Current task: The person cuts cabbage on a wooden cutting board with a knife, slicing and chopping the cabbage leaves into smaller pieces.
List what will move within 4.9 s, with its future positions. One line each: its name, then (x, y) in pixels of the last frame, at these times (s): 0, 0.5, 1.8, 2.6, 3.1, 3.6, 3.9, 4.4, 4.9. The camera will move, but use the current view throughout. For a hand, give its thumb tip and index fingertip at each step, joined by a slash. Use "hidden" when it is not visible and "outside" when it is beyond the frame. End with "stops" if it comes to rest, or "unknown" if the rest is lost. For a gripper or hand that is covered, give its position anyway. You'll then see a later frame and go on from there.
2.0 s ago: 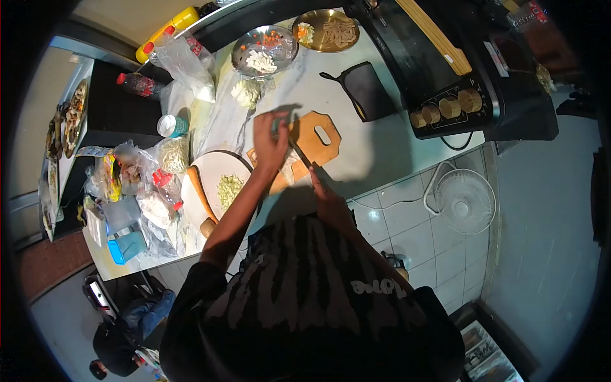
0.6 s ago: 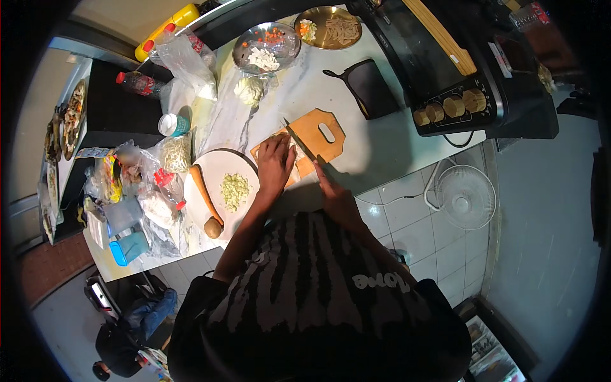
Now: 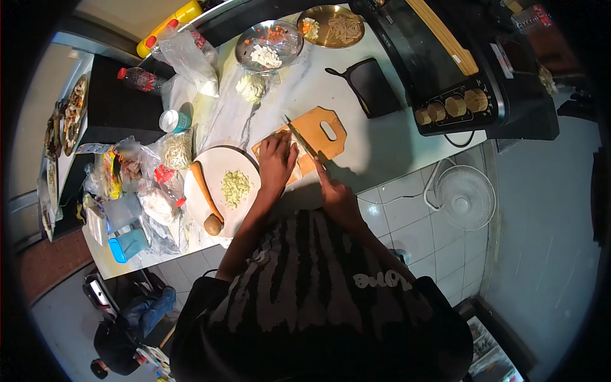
long kitchen knife: (307, 147) (306, 145) (308, 150) (333, 137) (310, 114) (314, 102) (308, 101) (294, 97) (290, 107)
pale cabbage leaf: (286, 150) (285, 149) (289, 151) (286, 149) (283, 144) (276, 140) stops
left hand: (294, 143)/(289, 130) (294, 144)/(287, 130) (296, 148)/(290, 134) (293, 139)/(295, 124) (295, 136)/(296, 128) (303, 143)/(299, 141) (305, 152)/(300, 152) (303, 145)/(302, 143) (303, 150)/(298, 146)
right hand: (322, 183)/(318, 156) (322, 181)/(319, 154) (326, 185)/(321, 160) (332, 166)/(340, 164) (308, 143)/(314, 130) (315, 141)/(320, 134) (312, 139)/(316, 130) (306, 132)/(308, 122) (305, 130)/(309, 124)

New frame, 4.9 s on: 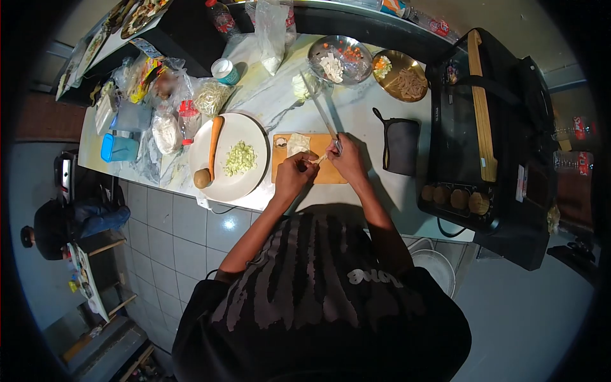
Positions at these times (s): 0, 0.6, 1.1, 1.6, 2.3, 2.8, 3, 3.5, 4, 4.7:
long kitchen knife: (327, 121) (326, 125) (326, 124) (326, 123) (342, 141) (338, 164) (335, 165) (338, 166) (335, 166) (334, 160)
left hand: (315, 163)/(314, 157) (311, 164)/(309, 155) (295, 176)/(297, 161) (293, 160)/(292, 150) (326, 163)/(327, 150) (327, 166)/(328, 156) (326, 166)/(328, 157) (324, 164)/(328, 154) stops
right hand: (327, 147)/(333, 145) (327, 151)/(333, 147) (326, 152)/(333, 148) (327, 152)/(333, 149) (347, 160)/(348, 149) (350, 192)/(346, 174) (347, 195)/(344, 176) stops

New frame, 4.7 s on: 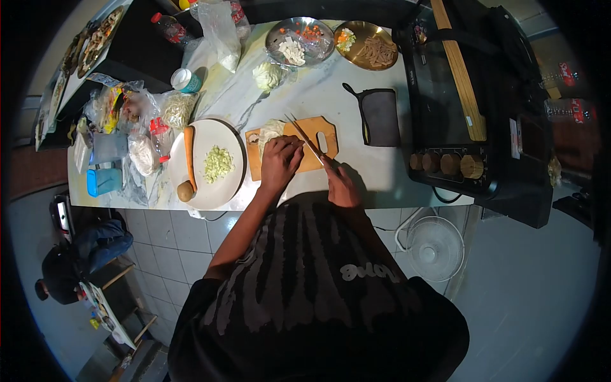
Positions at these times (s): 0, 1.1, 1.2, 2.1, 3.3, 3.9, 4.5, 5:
left hand: (300, 148)/(301, 140) (300, 147)/(298, 142) (300, 147)/(298, 142) (299, 147)/(296, 143) (297, 149)/(296, 145) (297, 150)/(296, 144) (295, 151)/(291, 144) (294, 150)/(288, 145)

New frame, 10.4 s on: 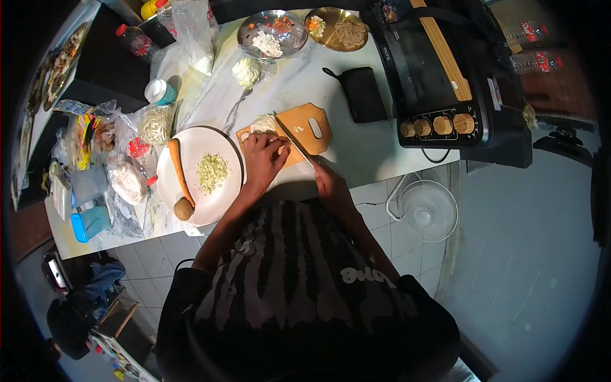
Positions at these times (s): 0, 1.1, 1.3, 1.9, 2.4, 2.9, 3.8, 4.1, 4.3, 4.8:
long kitchen knife: (298, 144) (307, 138) (308, 142) (319, 139) (323, 141) (321, 145) (314, 156) (315, 153) (315, 152) (261, 159)
left hand: (287, 145)/(285, 140) (288, 143)/(286, 139) (288, 141)/(286, 137) (291, 141)/(289, 135) (291, 141)/(290, 132) (292, 139)/(291, 132) (297, 138)/(295, 131) (299, 150)/(299, 133) (298, 160)/(299, 135) (270, 175)/(237, 144)
right hand: (318, 172)/(311, 156) (321, 165)/(317, 148) (324, 165)/(322, 155) (325, 160)/(321, 160) (326, 163)/(333, 147) (329, 166)/(335, 146) (322, 174)/(327, 153) (323, 174)/(330, 152) (323, 174)/(329, 152) (278, 170)/(273, 150)

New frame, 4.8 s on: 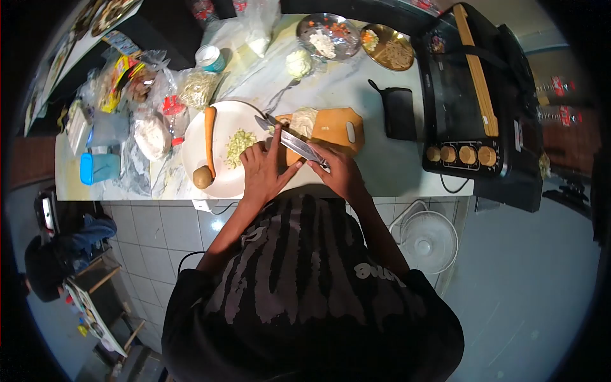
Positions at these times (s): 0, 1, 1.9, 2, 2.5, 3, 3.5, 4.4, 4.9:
long kitchen knife: (298, 146) (290, 150) (345, 146) (341, 147) (331, 143) (274, 140) (344, 112) (348, 119) (340, 114)
pale cabbage leaf: (304, 122) (304, 122) (304, 122) (304, 122) (304, 122) (304, 122) (304, 124) (316, 140) (303, 128)
left hand: (302, 164)/(278, 125) (276, 137)/(237, 118) (320, 130)/(321, 121) (322, 130)/(323, 122) (313, 124)/(308, 118) (238, 134)/(230, 126) (290, 122)/(292, 110) (311, 128)/(319, 131) (308, 130)/(306, 119)
right hand: (311, 161)/(311, 140) (306, 163)/(305, 144) (354, 166)/(357, 150) (351, 166)/(354, 149) (341, 161)/(345, 142) (297, 153)/(290, 136) (340, 139)/(349, 138) (328, 141)/(338, 135) (315, 130)/(330, 125)

